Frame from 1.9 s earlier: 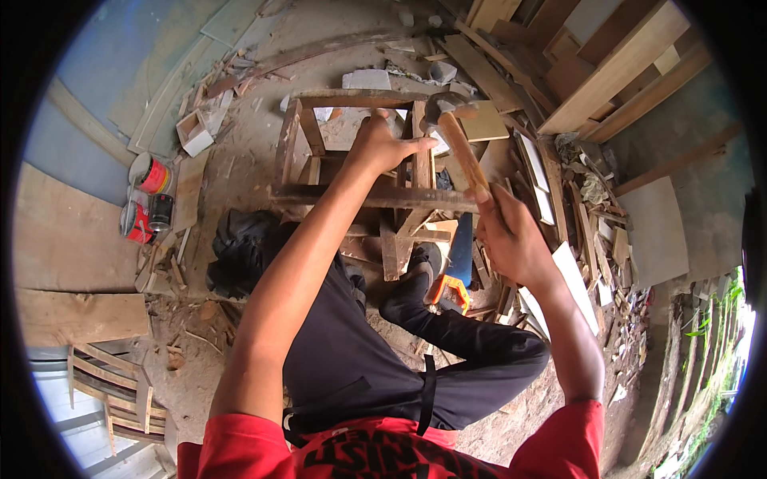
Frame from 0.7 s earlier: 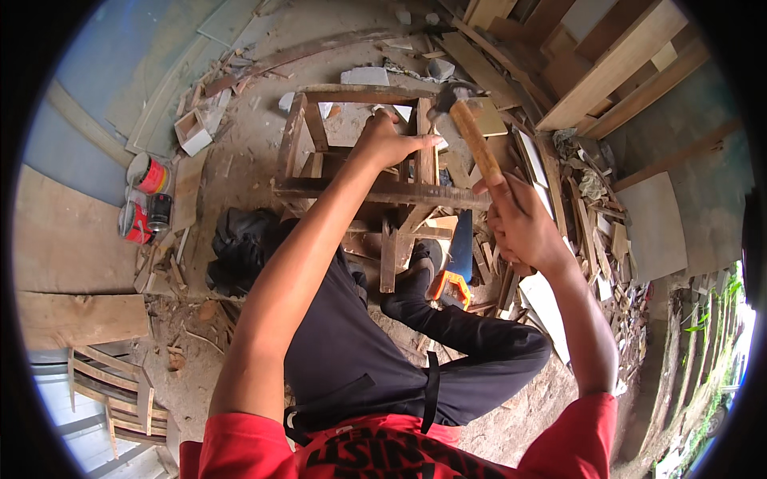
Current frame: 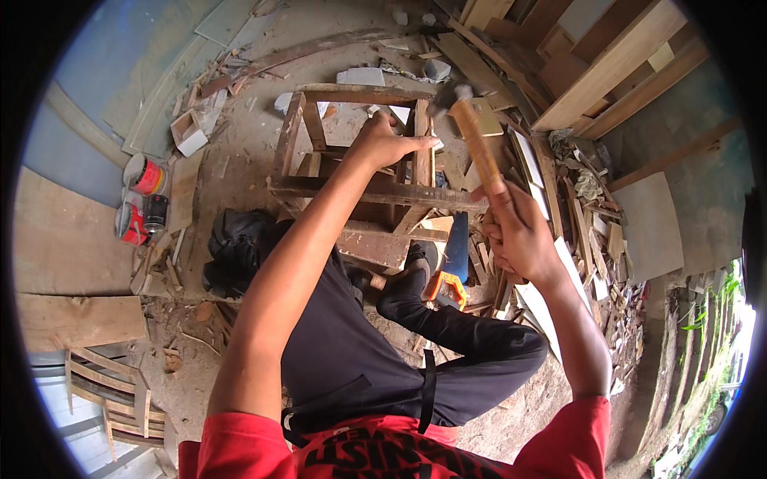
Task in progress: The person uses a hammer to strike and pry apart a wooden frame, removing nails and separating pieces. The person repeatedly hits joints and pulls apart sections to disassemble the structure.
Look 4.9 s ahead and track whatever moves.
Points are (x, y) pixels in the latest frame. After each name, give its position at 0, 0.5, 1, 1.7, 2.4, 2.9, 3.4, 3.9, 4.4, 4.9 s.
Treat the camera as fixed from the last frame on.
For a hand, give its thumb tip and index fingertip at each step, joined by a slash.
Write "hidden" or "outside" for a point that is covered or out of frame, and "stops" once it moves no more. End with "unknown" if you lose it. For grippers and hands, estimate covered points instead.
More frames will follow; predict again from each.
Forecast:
claw hammer with wooden handle: (479, 148) (513, 130) (501, 141) (524, 194) (503, 233) (470, 153) (482, 160) (472, 137) (462, 158) (449, 173)
wooden stool frame: (360, 156) (363, 156) (360, 156) (374, 151) (361, 162) (354, 160) (342, 172) stops
left hand: (436, 145)/(390, 122) (438, 144)/(393, 121) (436, 147)/(388, 123) (442, 171)/(405, 169) (399, 174)/(370, 173) (397, 173)/(378, 179) (382, 195)/(360, 202) stops
right hand: (500, 181)/(481, 202) (510, 174)/(489, 198) (519, 165)/(502, 200) (503, 233)/(501, 251) (498, 271)/(494, 275) (487, 205)/(494, 210) (496, 213)/(499, 221) (497, 198)/(498, 196) (484, 222)/(495, 218) (479, 222)/(488, 213)

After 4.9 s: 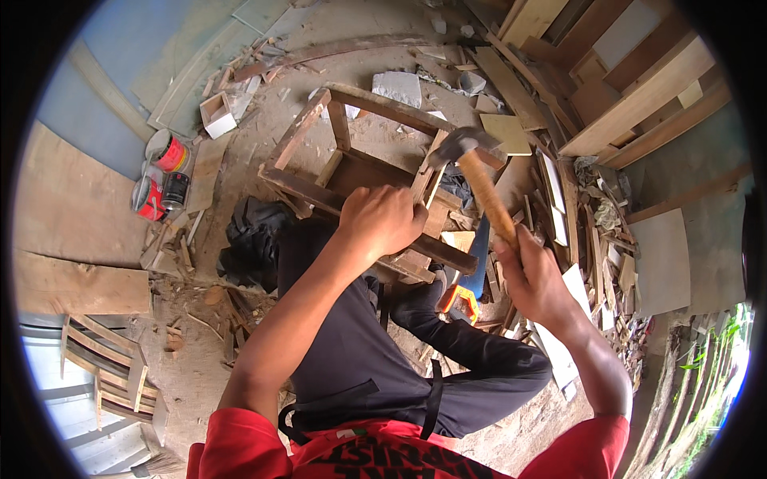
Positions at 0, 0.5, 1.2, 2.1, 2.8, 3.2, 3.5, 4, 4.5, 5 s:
claw hammer with wooden handle: (485, 192) (526, 155) (512, 173) (585, 177) (588, 155) (506, 172) (549, 154) (513, 201) (516, 263) (504, 267)
left hand: (418, 205)/(395, 212) (417, 206)/(394, 215) (419, 206)/(396, 216) (423, 206)/(400, 217) (423, 206)/(399, 216) (416, 207)/(393, 215) (417, 205)/(391, 213) (420, 171)/(404, 177) (416, 157)/(415, 170) (404, 163)/(407, 158)
right hand: (509, 243)/(518, 235) (529, 224)/(532, 230) (519, 233)/(522, 237) (531, 236)/(527, 233) (527, 238)/(528, 239) (507, 242)/(518, 253) (520, 230)/(529, 236) (510, 255)/(515, 273) (502, 295)/(497, 308) (492, 302)/(479, 311)

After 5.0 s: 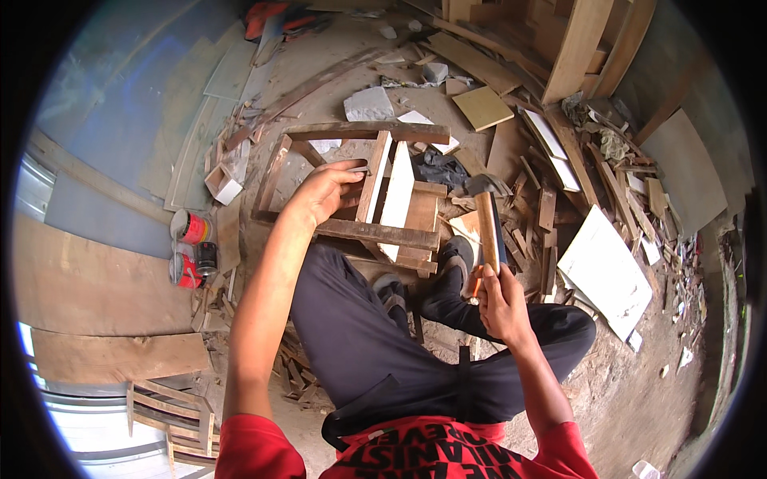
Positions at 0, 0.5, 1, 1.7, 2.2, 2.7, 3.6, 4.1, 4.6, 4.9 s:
claw hammer with wooden handle: (489, 230) (411, 181) (419, 179) (424, 143) (433, 155) (422, 173) (434, 133) (458, 137) (427, 155) (435, 172)
left hand: (361, 169)/(368, 164) (383, 203)/(352, 222) (389, 203)/(372, 207) (395, 195)/(369, 209) (394, 194)/(362, 211) (395, 195)/(365, 211) (394, 194)/(374, 209) (398, 198)/(376, 213) stops
right hand: (487, 268)/(481, 281) (444, 227)/(441, 236) (452, 212)/(451, 239) (459, 195)/(453, 215) (462, 203)/(463, 232) (463, 195)/(464, 223) (466, 183)/(469, 227) (465, 204)/(470, 225) (464, 192)/(467, 236) (469, 201)/(473, 233)

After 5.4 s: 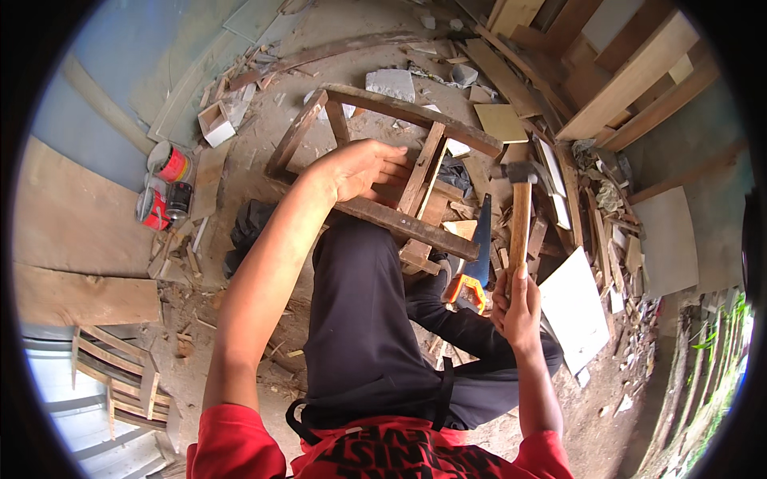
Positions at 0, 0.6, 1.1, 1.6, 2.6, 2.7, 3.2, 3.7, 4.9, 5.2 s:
claw hammer with wooden handle: (520, 224) (557, 291) (555, 295) (525, 290) (525, 81) (507, 81) (474, 117) (516, 82) (533, 67) (508, 76)
wooden stool frame: (379, 174) (392, 171) (403, 171) (384, 178) (400, 186) (402, 183) (401, 185) (403, 180) stops
left hand: (412, 148)/(406, 165) (394, 200)/(377, 179) (441, 192)/(405, 178) (465, 177)/(435, 176) (417, 139)/(410, 117) (417, 135)/(412, 113) (416, 134)/(410, 112) (419, 134)/(412, 111) stops
right hand: (525, 267)/(502, 288) (489, 305)/(477, 317) (480, 299)/(473, 309) (476, 298)/(471, 308) (530, 165)/(529, 181) (524, 155)/(523, 163) (518, 164)/(525, 174) (535, 148)/(532, 162) (534, 133)/(531, 147) (529, 139)/(527, 155)

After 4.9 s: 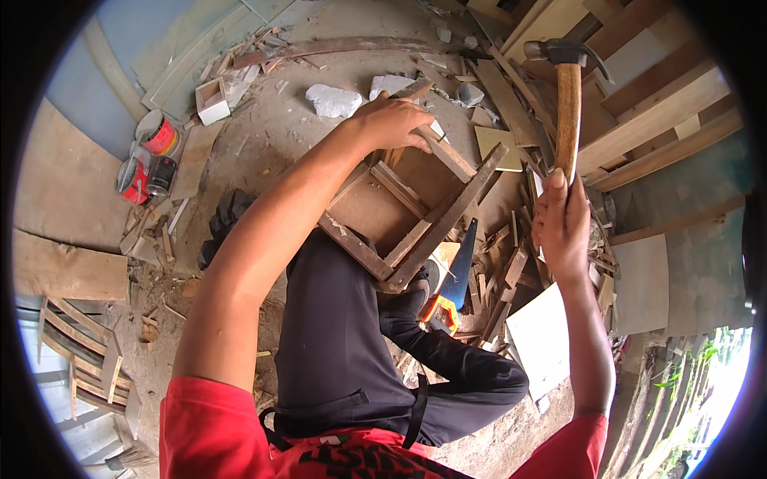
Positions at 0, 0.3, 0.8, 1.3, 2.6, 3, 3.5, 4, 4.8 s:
claw hammer with wooden handle: (568, 122) (542, 126) (548, 133) (506, 161) (479, 301) (470, 295) (458, 293) (451, 293) (451, 293)
wooden stool frame: (403, 198) (401, 195) (405, 195) (401, 193) (365, 179) (362, 173) (374, 180) (365, 177) (377, 178)
short dark wooden stick: (374, 335) (374, 335) (374, 335) (374, 335) (374, 335) (374, 335) (374, 335) (357, 328) (406, 327)
left hand: (426, 151)/(425, 127) (423, 150)/(423, 125) (427, 151)/(428, 124) (423, 149)/(423, 121) (420, 132)/(417, 145) (420, 127)/(412, 144) (441, 238)/(421, 215) (444, 241)/(417, 218) (427, 265)/(413, 234)
right hand: (547, 181)/(539, 193) (540, 186)/(533, 199) (529, 191)/(530, 205) (517, 205)/(521, 218) (460, 319)/(450, 324) (458, 312)/(449, 316) (429, 311)/(435, 307) (343, 343)/(350, 331) (395, 366)/(390, 354)

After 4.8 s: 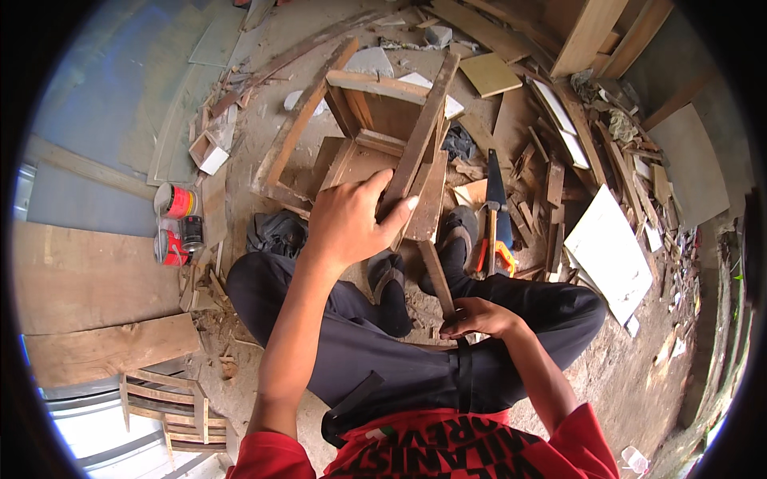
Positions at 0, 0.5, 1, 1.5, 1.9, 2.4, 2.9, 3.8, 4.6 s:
wooden stool frame: (360, 146) (365, 165) (376, 170) (381, 169) (379, 174) (390, 171) stops
short dark wooden stick: (437, 280) (456, 216) (395, 182) (365, 140) (363, 135) (363, 131) (367, 138) (371, 137) (364, 132)
left hand: (415, 206)/(392, 180) (431, 217)/(404, 197) (364, 76)/(361, 63) (365, 107)/(380, 88) (358, 94)/(354, 78) (393, 150)/(366, 140) (399, 143)/(375, 136) (401, 138)/(379, 133) (392, 134)/(369, 131)
right hand: (447, 326)/(442, 315) (441, 240)/(438, 232) (405, 203)/(412, 184) (387, 165)/(403, 151) (383, 154)/(399, 145) (387, 153)/(399, 143) (387, 160)/(402, 148) (386, 173)/(405, 147) (383, 174)/(401, 155)

